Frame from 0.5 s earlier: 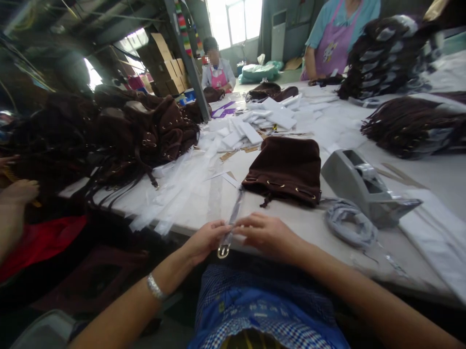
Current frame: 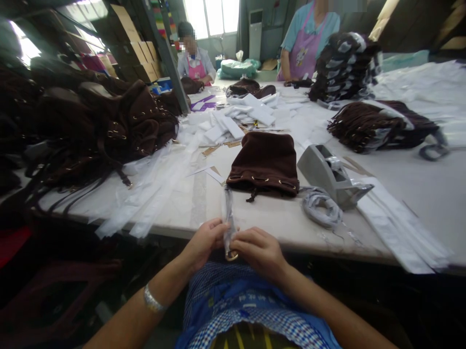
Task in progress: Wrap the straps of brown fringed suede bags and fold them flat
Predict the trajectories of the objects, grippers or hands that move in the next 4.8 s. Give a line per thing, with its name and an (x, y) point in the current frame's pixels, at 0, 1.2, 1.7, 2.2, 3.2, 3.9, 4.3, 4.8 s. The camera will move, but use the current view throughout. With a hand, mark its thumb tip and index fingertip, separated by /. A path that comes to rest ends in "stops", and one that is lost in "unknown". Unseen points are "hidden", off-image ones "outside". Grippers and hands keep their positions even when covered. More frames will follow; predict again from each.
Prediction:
plastic-sleeved buckle strap: (229, 231) (239, 236) (232, 224) (232, 217) (235, 212) (233, 195) (233, 202) (234, 212)
left hand: (233, 223)/(235, 227) (236, 232)/(245, 226) (231, 224)/(232, 214) (227, 217)/(231, 211) (229, 220)/(236, 212) (235, 205)/(236, 203) (236, 212)/(233, 209) (233, 217)/(231, 216)
right hand: (238, 250)/(228, 248) (242, 224)/(244, 224) (237, 240)/(232, 217) (235, 220)/(232, 211) (238, 205)/(230, 201) (240, 208)/(240, 201) (238, 212)/(237, 209) (264, 184)/(257, 180)

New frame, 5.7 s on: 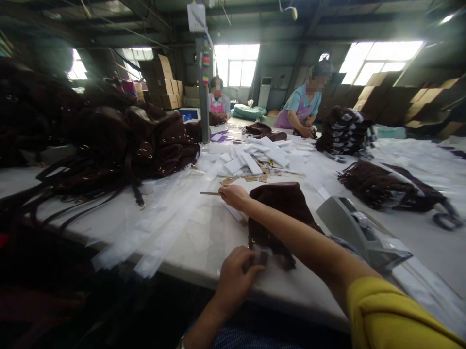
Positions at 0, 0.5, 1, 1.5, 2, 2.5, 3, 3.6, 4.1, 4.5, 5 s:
plastic-sleeved buckle strap: (261, 258) (256, 238) (258, 240) (260, 241) (264, 241) (265, 240) (265, 236) (263, 237) (264, 239) (265, 238) (268, 239)
thin cardboard strip: (210, 193) (278, 227) (281, 249) (281, 248) (279, 248) (251, 235) (251, 231) (250, 235) (250, 244) (254, 246) (259, 245)
left hand: (262, 265)/(259, 264) (260, 245)/(258, 241) (263, 248)/(258, 241) (262, 250)/(259, 240) (265, 251)/(261, 244) (265, 251)/(263, 244) (265, 245)/(257, 229) (265, 244)/(235, 213) (265, 247)/(253, 231) (263, 249)/(258, 239) (264, 247)/(256, 237)
right hand: (222, 194)/(221, 197) (291, 237)/(288, 235) (292, 253)/(284, 249) (289, 251)/(281, 246) (277, 247)/(270, 242) (272, 245)/(267, 240) (270, 248)/(267, 241) (287, 248)/(274, 241) (271, 251)/(270, 245) (271, 248)/(270, 245) (271, 252)/(273, 251)

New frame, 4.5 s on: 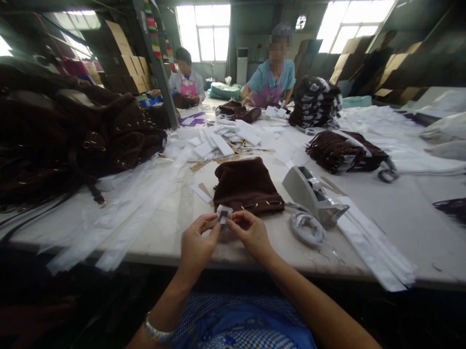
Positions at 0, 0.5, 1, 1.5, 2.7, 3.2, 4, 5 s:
left hand: (222, 224)/(218, 216) (222, 223)/(217, 215) (221, 227)/(223, 222) (224, 232)/(228, 220) (228, 227)/(228, 218) (225, 227)/(223, 221) (221, 219)/(218, 211) (221, 220)/(218, 212)
right hand: (228, 222)/(230, 220) (227, 226)/(231, 225) (227, 225)/(233, 230) (229, 224)/(231, 223) (236, 226)/(234, 221) (234, 227)/(230, 225) (315, 219)/(309, 213) (350, 213)/(344, 215)

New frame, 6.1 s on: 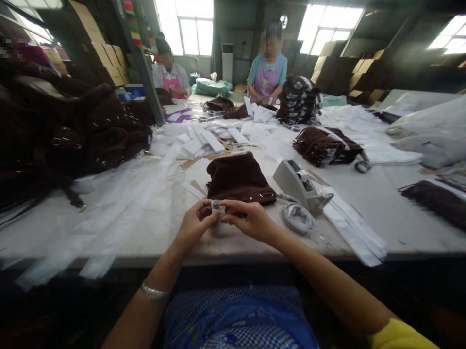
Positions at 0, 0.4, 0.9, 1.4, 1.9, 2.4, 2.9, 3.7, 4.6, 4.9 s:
brown fringed suede bag: (238, 178) (238, 178) (238, 178) (238, 178) (238, 178) (238, 178) (238, 178) (238, 178) (237, 165) (235, 111)
plastic-sleeved buckle strap: (217, 207) (218, 206) (218, 207) (216, 212) (214, 212) (216, 211) (213, 208) (207, 214) (196, 220) (216, 169)
left hand: (220, 213)/(217, 205) (219, 213)/(216, 207) (215, 212)/(216, 206) (218, 217)/(216, 211) (217, 219)/(214, 211) (218, 219)/(215, 210) (217, 215)/(214, 207) (212, 217)/(209, 210) (218, 167)/(207, 161) (214, 116)/(206, 117)
right hand: (225, 220)/(218, 203) (221, 215)/(215, 196) (221, 215)/(215, 198) (227, 217)/(214, 202) (224, 215)/(221, 194) (225, 222)/(225, 208) (224, 227)/(223, 208) (251, 215)/(243, 209) (248, 146)/(247, 141) (257, 95)/(256, 74)

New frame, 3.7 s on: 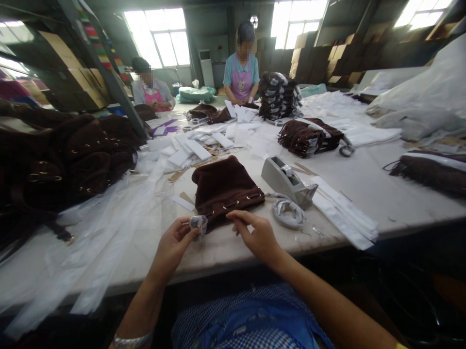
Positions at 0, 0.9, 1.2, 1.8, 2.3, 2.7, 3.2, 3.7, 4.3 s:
brown fringed suede bag: (225, 187) (221, 171) (206, 119) (218, 212) (221, 213) (225, 221) (226, 228) (226, 226) (229, 225)
plastic-sleeved buckle strap: (198, 225) (188, 233) (200, 179) (166, 195) stops
left hand: (199, 230)/(197, 222) (201, 177)/(192, 172) (185, 128)/(181, 130) (186, 229)/(183, 215) (211, 226)/(202, 221) (208, 234)/(203, 236) (212, 248)/(210, 236) (186, 237)/(194, 234) (198, 240)/(205, 237)
right hand: (236, 220)/(228, 216) (227, 151)/(227, 146) (222, 103)/(218, 82) (258, 207)/(251, 199) (244, 216)/(250, 202) (250, 218)/(254, 214) (250, 217)/(256, 223) (265, 221)/(255, 215) (265, 222)/(255, 220)

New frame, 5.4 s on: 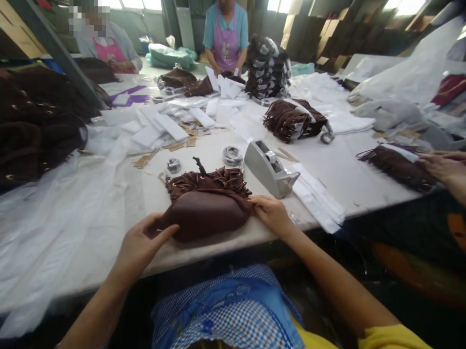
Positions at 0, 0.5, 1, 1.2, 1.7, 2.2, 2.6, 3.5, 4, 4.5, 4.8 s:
brown fringed suede bag: (208, 206) (206, 210) (204, 211) (208, 210) (201, 218) (207, 213) (203, 207) stops
left hand: (178, 226)/(173, 221) (186, 230)/(178, 199) (182, 226)/(176, 200) (209, 224)/(207, 181) (224, 205)/(215, 195) (227, 191)/(217, 185) (186, 225)/(177, 206) (181, 232)/(172, 236) (166, 231)/(182, 226) (157, 229)/(166, 223) (153, 233)/(160, 221)
right hand: (255, 205)/(246, 203) (237, 224)/(237, 205) (237, 213)/(237, 207) (237, 214)/(236, 206) (236, 212)/(235, 202) (226, 210)/(234, 198) (225, 208)/(234, 205) (227, 211)/(232, 207) stops

